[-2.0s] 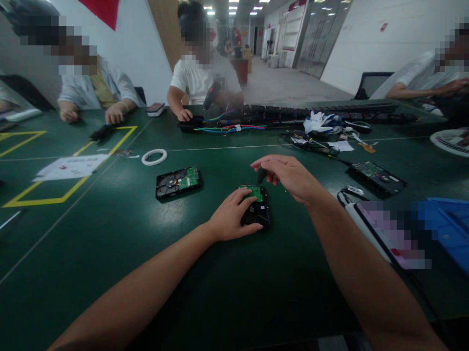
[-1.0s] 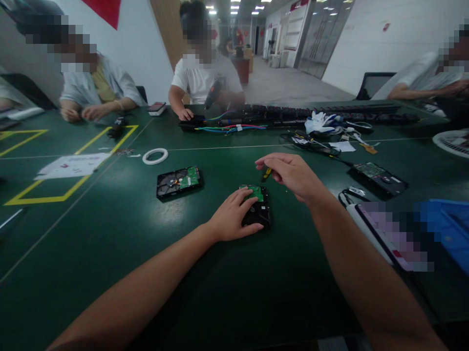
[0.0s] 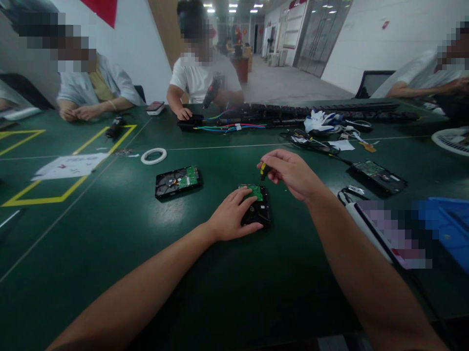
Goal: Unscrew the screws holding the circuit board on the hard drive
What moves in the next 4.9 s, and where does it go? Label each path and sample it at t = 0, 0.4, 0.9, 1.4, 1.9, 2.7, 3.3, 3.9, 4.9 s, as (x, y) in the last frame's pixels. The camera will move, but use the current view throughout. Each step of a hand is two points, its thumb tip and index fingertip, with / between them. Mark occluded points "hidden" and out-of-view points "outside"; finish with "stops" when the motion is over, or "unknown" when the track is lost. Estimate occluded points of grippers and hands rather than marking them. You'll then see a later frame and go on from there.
right hand: (261, 158)/(262, 163) (260, 162)/(256, 167) (259, 158)/(261, 161) (256, 157)/(262, 163) (256, 165)/(253, 171) (258, 163)/(259, 165) (254, 168)/(251, 171) (259, 164)/(251, 163) (255, 162)/(260, 166)

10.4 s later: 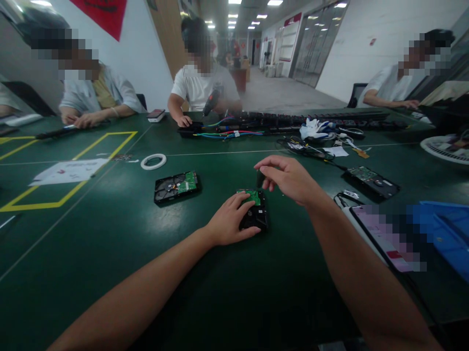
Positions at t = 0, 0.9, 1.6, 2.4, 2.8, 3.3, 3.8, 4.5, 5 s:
right hand: (260, 168)/(255, 170) (258, 167)/(253, 170) (256, 166)/(257, 171) (257, 169)/(256, 172) (258, 166)/(264, 166) (255, 168)/(260, 171) (258, 169)/(263, 167) stops

